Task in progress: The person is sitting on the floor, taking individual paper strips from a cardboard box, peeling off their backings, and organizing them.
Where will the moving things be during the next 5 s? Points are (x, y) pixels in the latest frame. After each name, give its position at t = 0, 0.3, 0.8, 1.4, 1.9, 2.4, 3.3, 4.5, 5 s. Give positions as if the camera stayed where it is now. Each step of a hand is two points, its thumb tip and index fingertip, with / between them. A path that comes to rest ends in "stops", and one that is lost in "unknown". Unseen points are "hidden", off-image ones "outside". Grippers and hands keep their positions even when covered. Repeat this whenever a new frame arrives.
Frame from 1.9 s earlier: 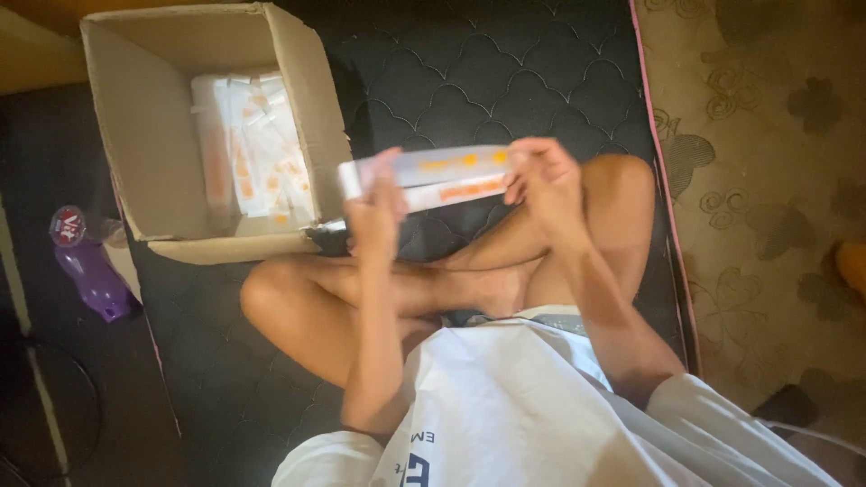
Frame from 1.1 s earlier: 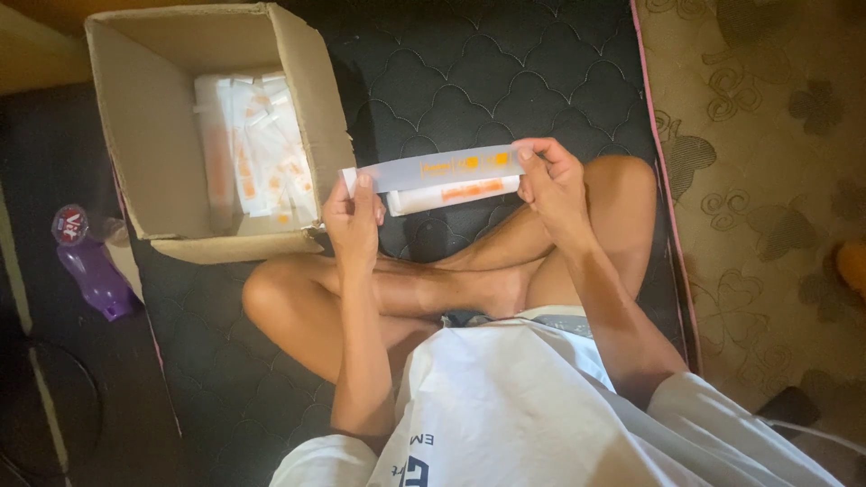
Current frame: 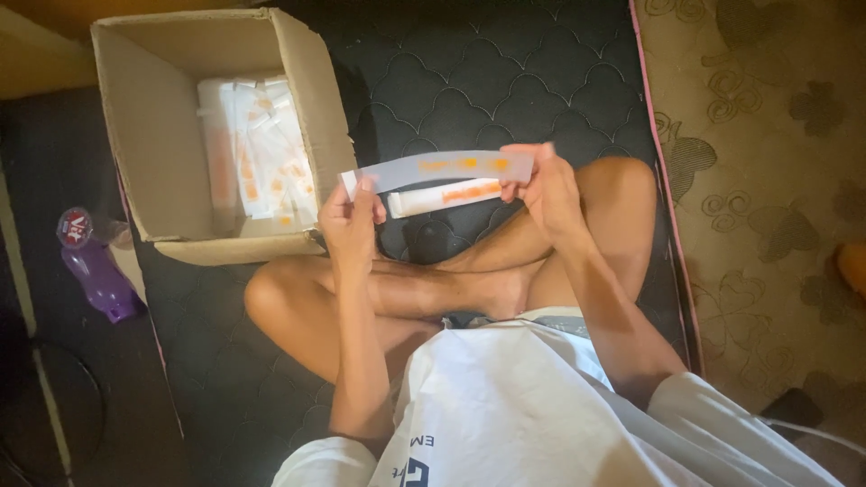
translucent strip with orange print: (438, 166) (456, 166) (454, 191) (480, 177) (430, 191) (408, 193) (459, 196) (463, 195) (446, 184)
left hand: (366, 181)/(378, 185) (396, 196)/(405, 201) (456, 189)/(455, 200) (455, 232)/(454, 219) (382, 175)/(398, 187) (313, 180)/(336, 209) (449, 173)/(454, 170) (455, 204)/(467, 210) (431, 197)/(421, 162)
right hand: (551, 145)/(507, 151) (522, 143)/(516, 146) (480, 146)/(464, 156) (514, 114)/(500, 129) (438, 188)/(443, 195) (484, 204)/(475, 180) (468, 186)/(465, 146) (518, 132)/(511, 129) (469, 185)/(442, 168)

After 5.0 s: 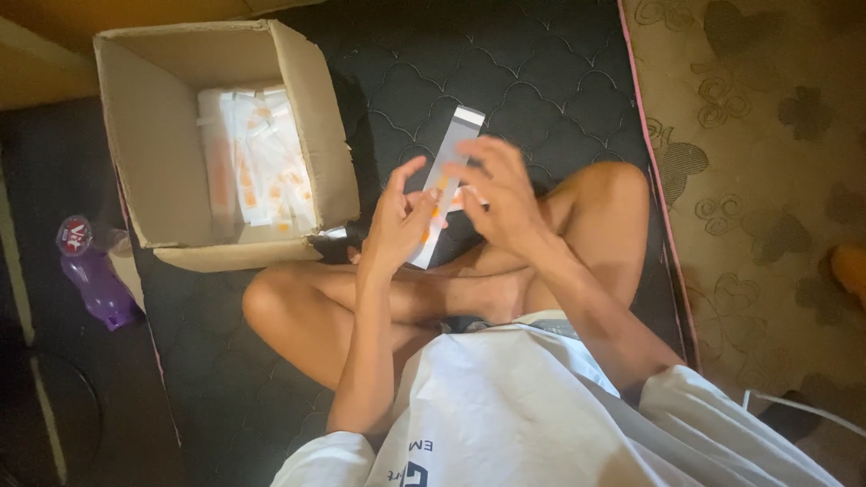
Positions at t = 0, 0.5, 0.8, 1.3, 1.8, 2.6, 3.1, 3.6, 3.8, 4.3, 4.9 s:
translucent strip with orange print: (445, 185) (436, 200) (444, 189) (455, 217) (458, 194) (451, 176) (460, 177) (432, 188) (422, 189) (403, 191) (422, 193)
left hand: (430, 198)/(420, 164) (429, 188)/(434, 173) (434, 201)/(440, 201) (458, 192)/(463, 214) (427, 215)/(428, 217) (387, 190)/(392, 179) (392, 191)/(399, 187) (367, 197)/(375, 194) (354, 196)/(362, 196) (414, 192)/(403, 160) (388, 199)/(392, 177)
right hand: (468, 187)/(441, 169) (450, 213)/(443, 216) (451, 199)/(455, 157) (470, 182)/(456, 179) (530, 154)/(513, 142) (527, 143)/(513, 140) (521, 153)/(510, 160) (490, 172)/(479, 164) (498, 164)/(489, 156) (489, 166)/(482, 155) (499, 175)/(490, 165)

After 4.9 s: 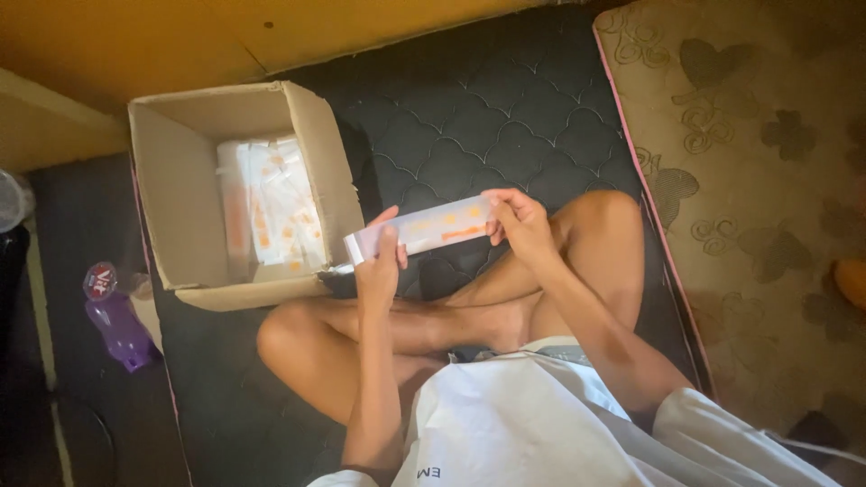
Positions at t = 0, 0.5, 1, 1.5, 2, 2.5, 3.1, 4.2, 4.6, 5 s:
translucent strip with orange print: (422, 225) (424, 224) (430, 244) (426, 243) (444, 225) (450, 232) (437, 228) (440, 222) (440, 233) (443, 232)
left hand: (389, 231)/(393, 211) (391, 227)/(398, 210) (448, 219)/(449, 226) (421, 227)/(429, 254) (432, 241)/(437, 251) (431, 254)/(439, 256) (421, 226)/(428, 221) (392, 226)/(393, 223) (394, 240)/(392, 247) (440, 256)/(424, 213)
right hand: (495, 203)/(486, 195) (499, 196)/(492, 191) (460, 222)/(453, 216) (489, 200)/(479, 193) (482, 193)/(479, 188) (473, 196)/(468, 197) (436, 251)/(431, 219) (481, 226)/(472, 209) stops

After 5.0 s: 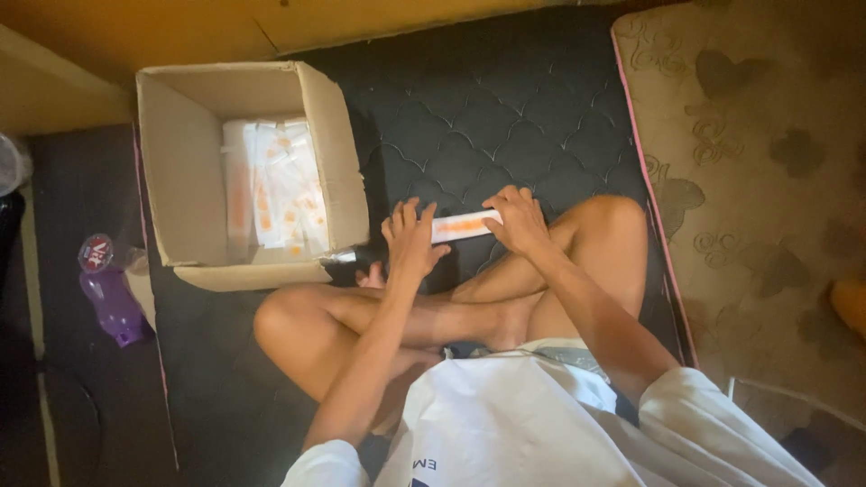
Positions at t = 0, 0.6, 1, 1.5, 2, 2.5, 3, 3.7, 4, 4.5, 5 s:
translucent strip with orange print: hidden hidden hidden hidden hidden hidden hidden hidden hidden (263, 177) (449, 184)
left hand: (445, 251)/(431, 207) (431, 248)/(426, 218) (432, 247)/(428, 222) (431, 249)/(429, 223) (431, 249)/(429, 223) (430, 249)/(429, 224) (417, 233)/(411, 197) (343, 218)/(313, 214) (333, 218)/(320, 223) (260, 189)/(271, 175) (377, 211)/(389, 202)
right hand: (487, 222)/(486, 208) (490, 240)/(482, 209) (493, 241)/(486, 215) (493, 239)/(485, 218) (493, 240)/(485, 219) (493, 240)/(485, 218) (489, 243)/(474, 192) (328, 229)/(327, 210) (337, 227)/(338, 209) (350, 234)/(343, 197) (468, 172)/(459, 175)

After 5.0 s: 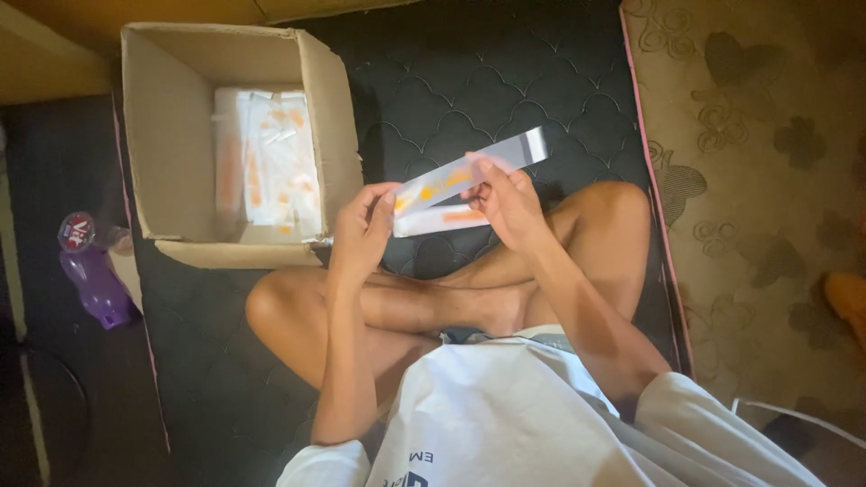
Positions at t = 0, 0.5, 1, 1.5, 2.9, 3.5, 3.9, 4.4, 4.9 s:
translucent strip with orange print: (463, 173) (466, 196) (471, 197) (478, 182) (484, 181) (481, 192) (471, 193) (468, 181) (458, 199)
left hand: (388, 198)/(400, 189) (414, 208)/(418, 201) (458, 199)/(465, 205) (407, 191)/(415, 192) (408, 196)/(420, 193) (425, 205)/(426, 193) (457, 213)/(459, 220) (432, 226)/(437, 233) (437, 222)/(441, 212)
right hand: (483, 162)/(473, 165) (499, 181)/(498, 182) (481, 189)/(479, 194) (526, 171)/(521, 171) (529, 168)/(515, 183) (517, 172)/(506, 188) (498, 161)/(490, 175) (485, 155)/(478, 163) (465, 172)/(469, 175)

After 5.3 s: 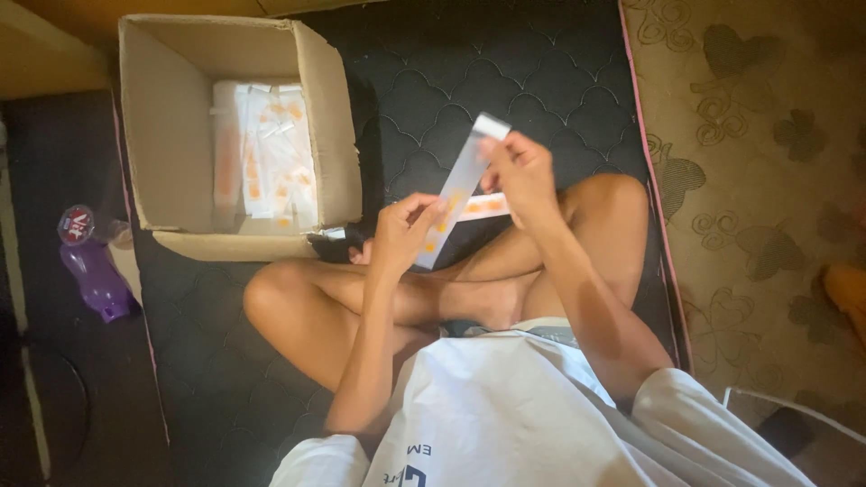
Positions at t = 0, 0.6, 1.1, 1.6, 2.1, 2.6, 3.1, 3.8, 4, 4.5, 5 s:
translucent strip with orange print: (460, 189) (469, 186) (444, 188) (414, 193) (433, 185) (459, 183) (443, 175) (464, 190) (466, 188) (472, 167) (459, 178)
left hand: (439, 207)/(445, 205) (458, 210)/(452, 184) (438, 183)/(450, 186) (441, 194)/(440, 170) (370, 182)/(386, 173) (390, 186)/(396, 180) (373, 185)/(383, 174) (468, 180)/(471, 179) (462, 183)/(471, 181) (398, 201)/(406, 191) (439, 195)/(450, 197)
right hand: (486, 140)/(486, 154) (486, 141)/(474, 126) (447, 173)/(448, 157) (449, 202)/(448, 202) (493, 178)/(488, 168) (481, 165)/(463, 158) (528, 151)/(506, 148) (481, 194)/(471, 186) (494, 188)/(482, 174) (562, 145)/(557, 142) (460, 200)/(455, 162)

